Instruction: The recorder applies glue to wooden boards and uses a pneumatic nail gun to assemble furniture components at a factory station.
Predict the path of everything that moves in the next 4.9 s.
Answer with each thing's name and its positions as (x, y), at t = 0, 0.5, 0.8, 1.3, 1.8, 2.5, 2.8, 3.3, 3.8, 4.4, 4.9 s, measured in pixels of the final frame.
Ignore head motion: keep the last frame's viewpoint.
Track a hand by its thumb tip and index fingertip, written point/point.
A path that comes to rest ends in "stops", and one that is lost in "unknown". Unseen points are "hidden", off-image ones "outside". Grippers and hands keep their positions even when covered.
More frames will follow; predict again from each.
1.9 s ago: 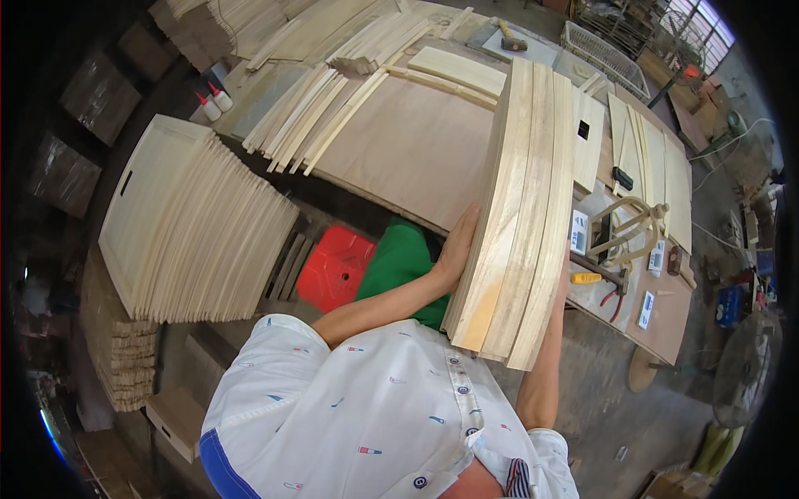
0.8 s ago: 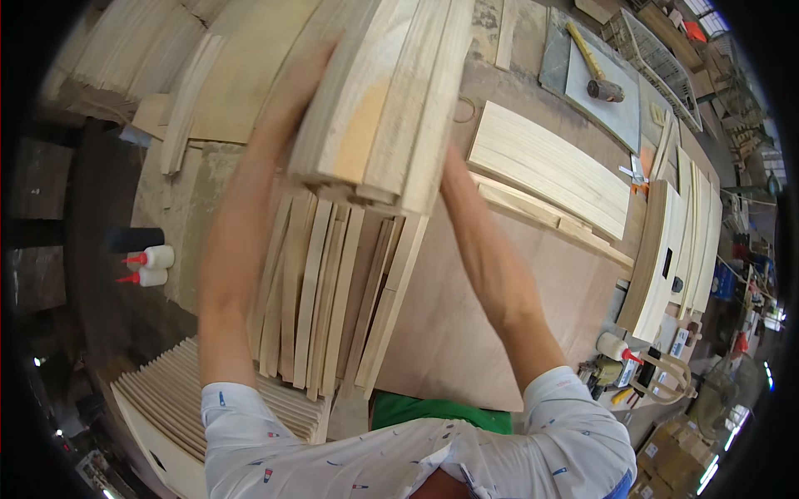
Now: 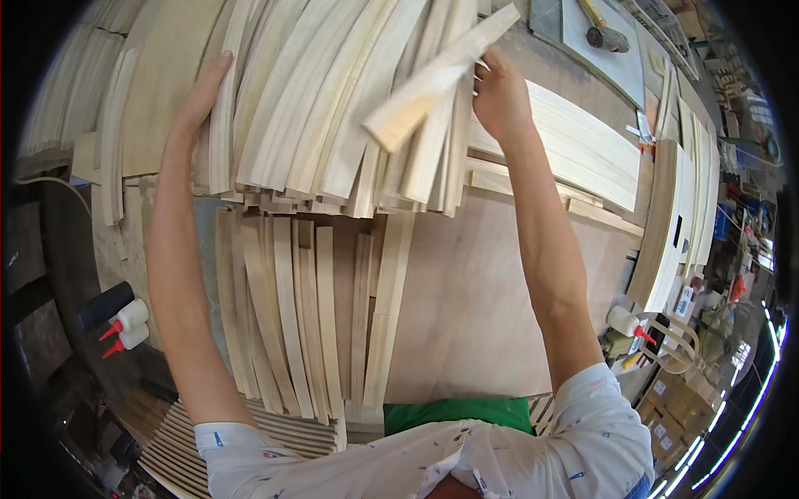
bundle of wooden slats: (343, 81) (333, 68) (330, 63) (318, 67) (327, 59) (345, 55) (335, 48) stops
wooden board with rectangular cutout: (670, 231) (670, 231) (670, 231) (670, 231) (670, 231) (670, 231) (670, 231) (670, 231) (670, 231) (672, 222) (625, 268)
left hand: (230, 52)/(230, 56) (226, 64)/(217, 46) (217, 68)/(208, 59) (220, 54)/(223, 53) (276, 74)/(260, 37) (374, 161)/(356, 110) (457, 248)/(450, 219) (470, 360)/(473, 351) (460, 358)/(466, 349) (451, 372)/(456, 366) (464, 363)/(468, 355)
right hand: (481, 50)/(468, 44) (422, 40)/(441, 22) (429, 38)/(438, 35) (421, 26)/(430, 5) (371, 34)/(409, 4) (397, 117)/(413, 106) (431, 229)/(433, 201) (548, 373)/(545, 364) (595, 342)/(601, 329) (664, 216)/(670, 222) (624, 293)/(639, 276)

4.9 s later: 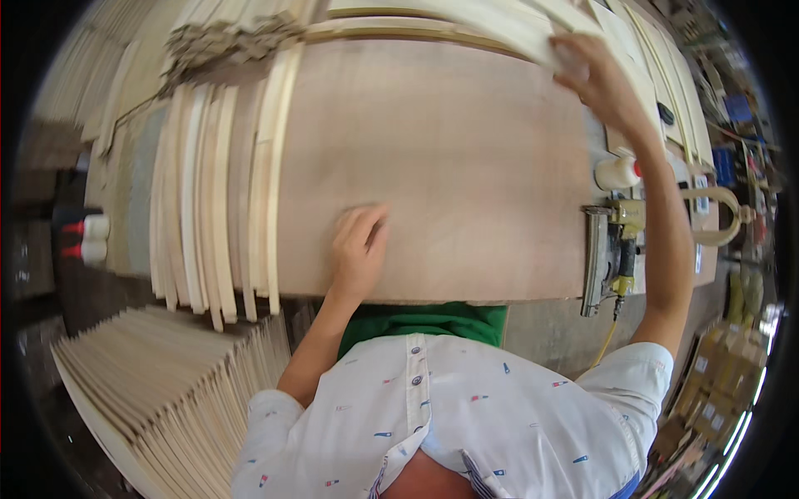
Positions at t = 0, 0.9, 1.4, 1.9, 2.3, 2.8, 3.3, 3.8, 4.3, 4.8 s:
wooden board with rectangular cutout: (524, 27) (418, 74) (429, 81) stops
plain pale wooden board: (393, 4) (393, 4) (393, 4) (455, 4) (450, 5) (415, 174) (418, 157) (405, 272) (404, 279) (404, 270)
plain pale wooden board: hidden hidden hidden (442, 23) (438, 19) (428, 202) (431, 164) (420, 141) stops
left hand: (384, 227)/(384, 210) (374, 99)/(370, 81) (367, 63)/(360, 47) (356, 1)/(333, 5) outside (319, 195)/(292, 173) (319, 154)/(297, 141) (322, 276)/(298, 253) (382, 290)/(375, 247) (386, 296)/(379, 251)
right hand: (563, 76)/(556, 37) (456, 106)/(447, 82) (557, 73)/(565, 65) (552, 39)/(556, 47) (557, 34)/(558, 41) (569, 212)/(570, 204) (560, 178)/(564, 176) (566, 277)/(571, 267) (571, 232)/(575, 220) (565, 213)/(569, 198)

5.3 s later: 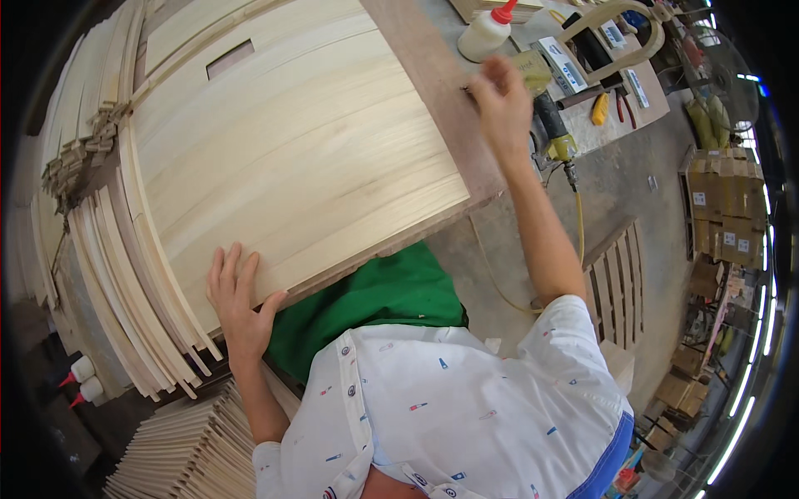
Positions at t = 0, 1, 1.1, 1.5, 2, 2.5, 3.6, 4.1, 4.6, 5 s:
white glue bottle with red nozzle: (484, 35) (272, 172) (266, 176) (272, 162) (263, 124) (233, 113) (212, 204) (214, 206) (198, 165) (186, 116)
left hand: (279, 297)/(253, 258) (262, 223)/(228, 187) (250, 231)/(221, 195) (228, 245)/(205, 211) (188, 253)/(187, 205) (242, 263)/(224, 247) (289, 264)/(269, 259) (288, 266)/(270, 262) (289, 270)/(270, 261) (287, 274)/(269, 263)
right hand: (466, 77)/(482, 61) (275, 233)/(201, 190) (267, 241)/(196, 194) (251, 237)/(232, 157) (229, 208)/(209, 160) (176, 200)/(174, 171) (186, 284)/(172, 258) (186, 283)/(172, 256) (164, 238)/(155, 216) (146, 176)/(143, 154)

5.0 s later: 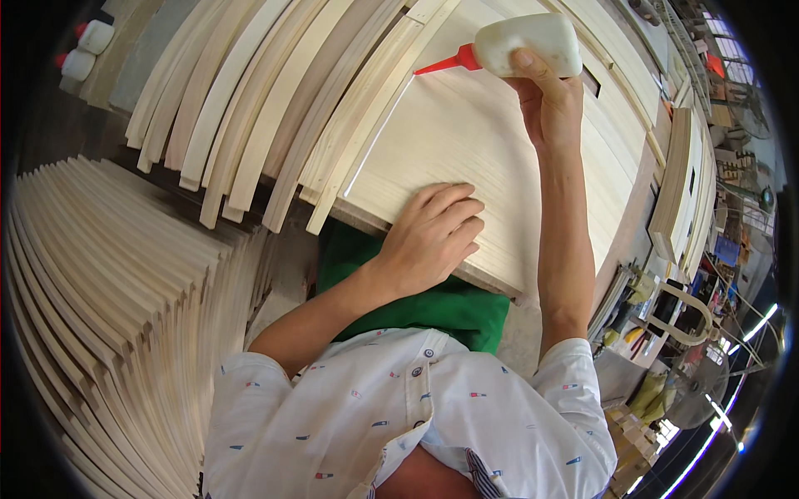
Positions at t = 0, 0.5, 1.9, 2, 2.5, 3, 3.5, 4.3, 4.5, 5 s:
white glue bottle with red nozzle: (523, 46) (550, 2) (606, 21) (619, 36) (671, 124) (678, 159) (672, 182) (655, 257) (650, 271) (631, 313)
left hand: (472, 248)/(479, 228) (468, 252)/(477, 232) (456, 247)/(467, 231) (454, 245)/(464, 231) (444, 237)/(455, 228) (433, 235)/(448, 224) (441, 227)/(451, 219) (453, 220)/(459, 207) unknown
right hand: (523, 52)/(523, 32) (552, 0)/outside (608, 13)/(615, 10) (620, 28)/(627, 24) (672, 118)/(681, 116) (681, 155)/(687, 152) (676, 177)/(677, 174) (660, 253)/(667, 248) (657, 267)/(664, 261) (633, 313)/(638, 303)

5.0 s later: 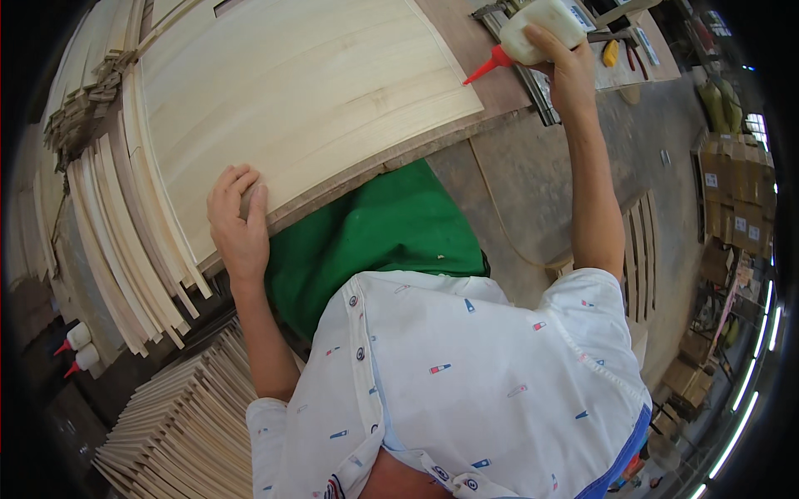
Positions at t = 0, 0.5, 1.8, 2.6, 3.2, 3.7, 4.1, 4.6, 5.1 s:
white glue bottle with red nozzle: (539, 31) (553, 49) (307, 117) (556, 76) (576, 51) outside outside outside outside
left hand: (258, 188)/(252, 175) (200, 191)/(190, 162) (177, 192)/(159, 152) (162, 206)/(153, 154) (163, 231)/(151, 214) (171, 270)/(162, 258) (179, 255)/(172, 242) (185, 197)/(175, 180) (104, 213)/(91, 213)
right hand: (533, 28)/(535, 16) (563, 53)/(558, 36) (297, 134)/(299, 100) (550, 84)/(558, 63) (580, 37)/(567, 29) outside outside (501, 28)/(496, 19) (493, 50)/(488, 41)

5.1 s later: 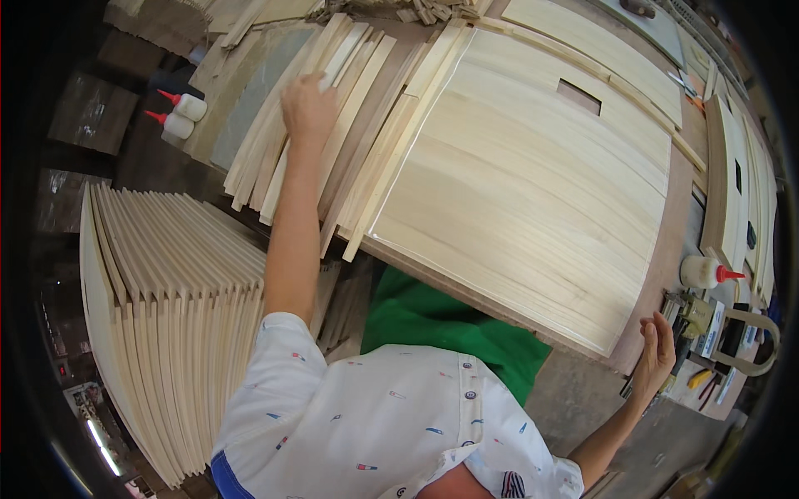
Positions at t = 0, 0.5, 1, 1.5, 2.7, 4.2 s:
single pale wooden slat: hidden hidden outside outside (411, 127) (402, 136)
left hand: (331, 89)/(321, 72) (313, 100)/(302, 88) outside outside (373, 256)/(363, 220) (444, 61)/(432, 63)
right hand: (650, 326)/(654, 314) (639, 302)/(641, 291) (641, 312)/(645, 302) (640, 269)/(644, 257) (436, 105)/(460, 92) (675, 372)/(680, 363)

